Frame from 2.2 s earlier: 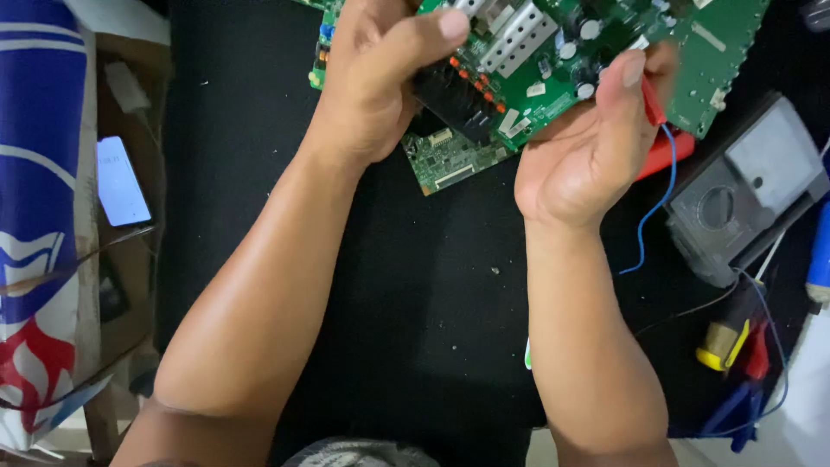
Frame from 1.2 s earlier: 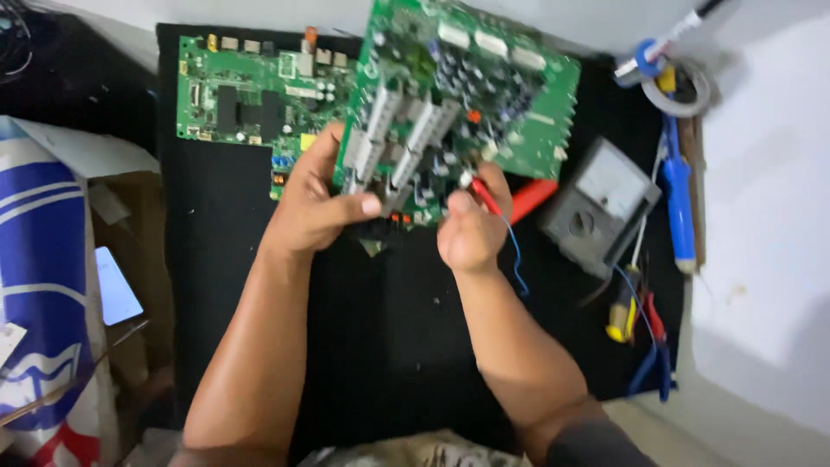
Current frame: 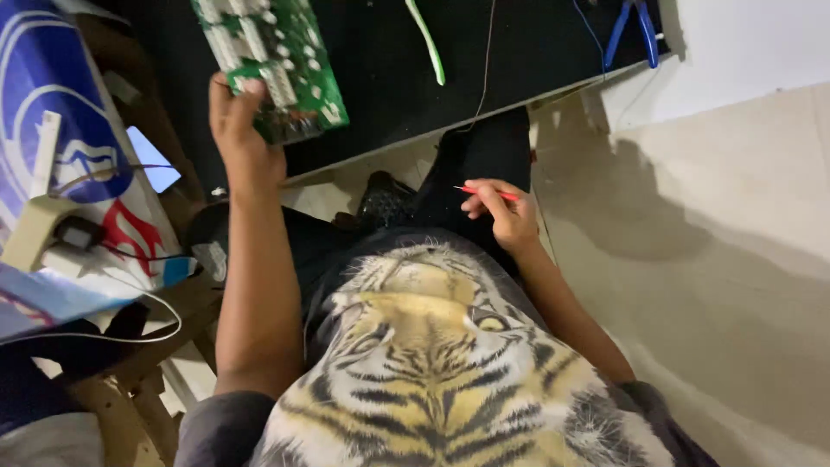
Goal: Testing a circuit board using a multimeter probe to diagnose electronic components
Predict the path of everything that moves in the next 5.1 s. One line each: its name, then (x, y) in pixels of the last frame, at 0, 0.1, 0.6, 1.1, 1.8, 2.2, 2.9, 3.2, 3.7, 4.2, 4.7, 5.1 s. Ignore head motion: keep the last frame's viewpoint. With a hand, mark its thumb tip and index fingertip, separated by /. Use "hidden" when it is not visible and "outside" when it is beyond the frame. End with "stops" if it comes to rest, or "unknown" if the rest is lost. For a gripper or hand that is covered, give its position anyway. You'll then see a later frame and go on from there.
green circuit board with silver heatsinks: (266, 45) (280, 42) (301, 59) (331, 78) (328, 72) stops
red multimeter probe: (490, 193) (483, 190) (488, 209) (474, 176) (460, 173) (494, 151) (501, 199) (494, 142) (403, 72) (400, 76) (401, 73) (399, 65)
black multimeter probe: hidden hidden hidden hidden (344, 151) (312, 186) (263, 240) (247, 194) (289, 97) (293, 93) (311, 107) (324, 89)
left hand: (254, 86)/(247, 88) (273, 96)/(258, 93) (290, 94)/(282, 88) (323, 120)/(315, 100) (357, 160)/(341, 125) (357, 186)/(363, 175) (280, 236)/(281, 213) (257, 175)/(270, 149) (306, 95)/(296, 70) (300, 78)/(294, 61) (334, 99)/(326, 82) (342, 81)/(341, 72)
right hand: (483, 187)/(468, 186) (470, 188)/(459, 181) (489, 194)/(469, 198) (465, 166)/(466, 148) (442, 161)/(433, 163) (491, 119)/(472, 121) (477, 185)/(464, 195) (530, 95)/(466, 103) (399, 55)/(383, 62) (379, 68)/(376, 63) (381, 69)/(380, 68) (382, 64)/(375, 62)

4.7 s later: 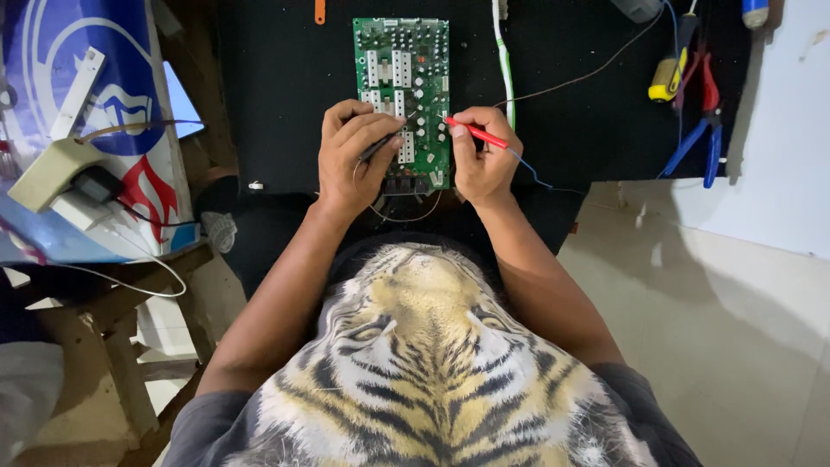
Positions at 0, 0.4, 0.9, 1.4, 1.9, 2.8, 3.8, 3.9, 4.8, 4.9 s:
black multimeter probe: (380, 141) (398, 127) (403, 117) (403, 111) (406, 112) (403, 114) (398, 113) (398, 114) (401, 121) (401, 120)
left hand: (405, 139)/(403, 122) (419, 126)/(420, 115) (422, 120)/(420, 111) (423, 113)/(421, 106) (427, 110)/(426, 111) (431, 114)/(420, 118) (419, 115)/(418, 107) (418, 118)/(417, 105) (419, 122)/(420, 111) (417, 119)/(420, 112)

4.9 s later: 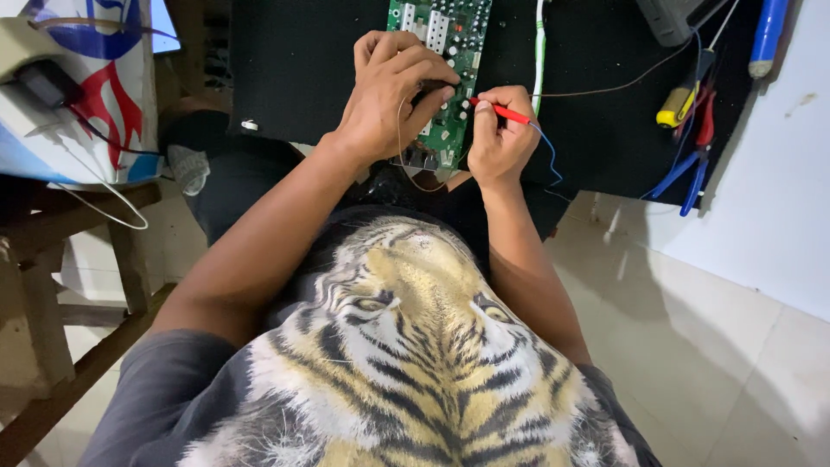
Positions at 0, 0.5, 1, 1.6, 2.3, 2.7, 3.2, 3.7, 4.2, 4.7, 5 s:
red multimeter probe: (501, 110) (502, 109) (509, 110) (502, 109) (511, 104) (510, 101) (509, 99) (509, 102) (510, 104) (511, 105) (518, 94)
left hand: (452, 88)/(456, 80) (453, 87)/(456, 82) (451, 81)/(452, 76) (452, 75)/(453, 69) (451, 75)/(455, 72) (451, 86)/(454, 81) (460, 83)/(459, 77) (460, 83)/(461, 80) (469, 92)/(461, 93) (459, 100)/(455, 97) (459, 87)/(457, 82)
right hand: (489, 103)/(481, 101) (489, 102)/(482, 99) (493, 103)/(486, 102) (488, 93)/(482, 100) (498, 94)/(492, 94) (496, 91)/(489, 92) (497, 92)/(487, 91) (495, 93)/(485, 92) (495, 91)/(488, 91) (493, 94)/(486, 93) (498, 83)/(488, 91)

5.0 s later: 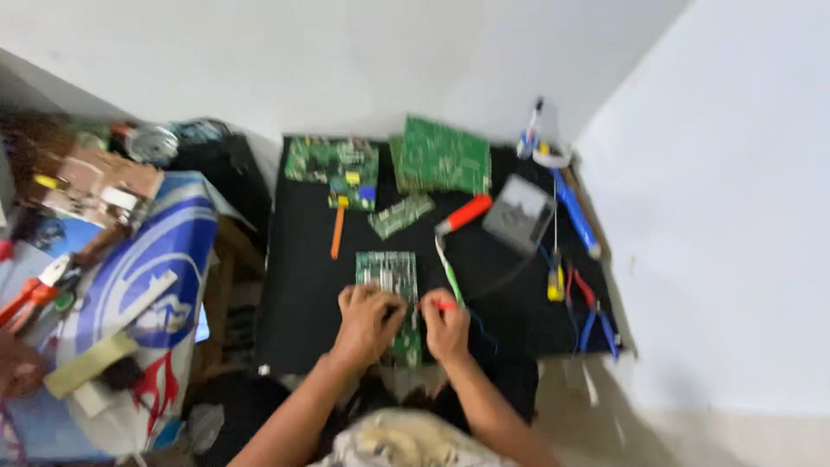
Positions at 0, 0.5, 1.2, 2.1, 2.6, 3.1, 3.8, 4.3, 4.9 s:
black multimeter probe: (392, 309) (390, 314) (387, 312) (391, 312) (390, 311) (390, 310) (373, 305) (379, 303) (382, 308)
left hand: (404, 310)/(402, 307) (400, 318)/(404, 315) (399, 319)/(400, 313) (406, 313)/(404, 316) (403, 310)/(401, 311) (404, 310)/(404, 311) (385, 303)/(386, 297) (386, 307)/(388, 294) (396, 308)/(396, 305)

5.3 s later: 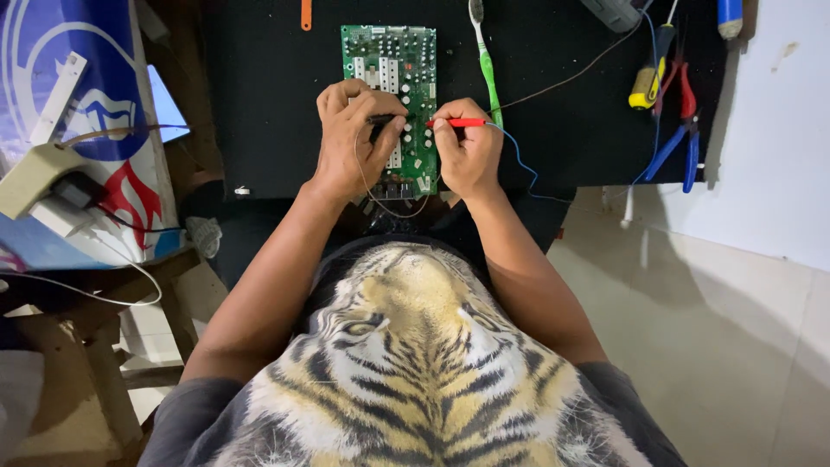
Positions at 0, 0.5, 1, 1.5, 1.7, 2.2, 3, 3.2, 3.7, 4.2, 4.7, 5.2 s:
red multimeter probe: (459, 122) (457, 123) (456, 128) (472, 132) (468, 130) (465, 121) (464, 118) (463, 118) (461, 119) (466, 119) (476, 117) (477, 120)
black multimeter probe: (383, 118) (380, 119) (379, 121) (374, 127) (370, 131) (385, 134) (396, 136) (395, 136) (395, 136) (395, 135) (360, 163) (357, 123)
left hand: (402, 119)/(404, 113) (400, 122)/(400, 117) (393, 120)/(396, 122) (391, 128)/(398, 125) (393, 132)/(394, 124) (402, 137)/(403, 125) (410, 135)/(407, 129) (409, 134)/(407, 130) (408, 134)/(408, 130) (407, 129)/(407, 131) (361, 162)/(373, 158) (401, 157)/(361, 145)
right hand: (441, 121)/(435, 121) (440, 122)/(434, 122) (439, 124)/(435, 124) (456, 129)/(449, 124) (450, 129)/(447, 120) (450, 122)/(444, 118) (449, 119)/(441, 116) (449, 119)/(441, 115) (447, 118)/(439, 116) (449, 118)/(443, 114) (462, 113)/(455, 108) (463, 116)/(456, 111)

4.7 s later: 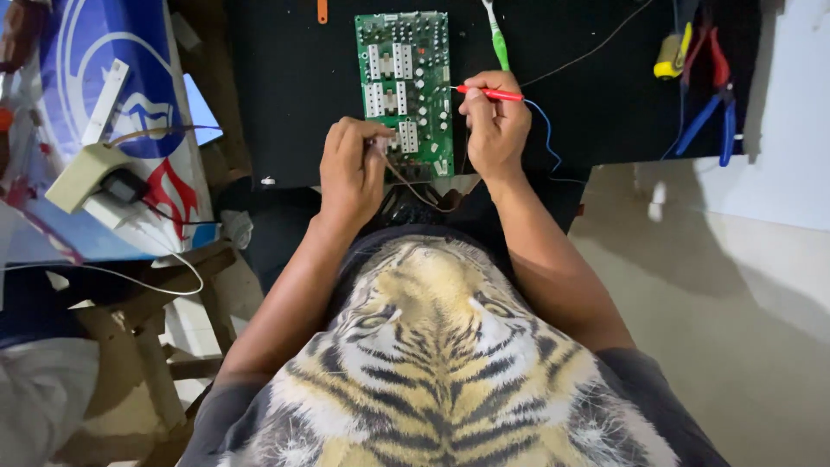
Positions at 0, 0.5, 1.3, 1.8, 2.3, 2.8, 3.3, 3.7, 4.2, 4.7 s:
red multimeter probe: (490, 93) (492, 95) (518, 95) (516, 90) (502, 98) (443, 145) (448, 140) (485, 118) (492, 125) (498, 119)
black multimeter probe: (376, 143) (373, 106) (334, 70) (330, 91) (326, 112) (323, 131) (361, 135) (355, 140) (342, 128) (338, 128)
left hand: (377, 141)/(389, 138) (417, 139)/(377, 126) (380, 114)/(347, 82) (380, 110)/(401, 47) (320, 72)/(327, 81) (336, 121)/(336, 117) (376, 135)/(375, 123) (372, 135)/(370, 131) (369, 129)/(355, 123) (354, 128)/(349, 123)
right hand: (476, 90)/(469, 86) (477, 92)/(469, 89) (507, 89)/(499, 78) (507, 88)/(503, 71) (489, 92)/(486, 79) (424, 138)/(423, 131) (428, 135)/(427, 131) (470, 114)/(467, 103) (474, 115)/(473, 110) (478, 108)/(474, 106)

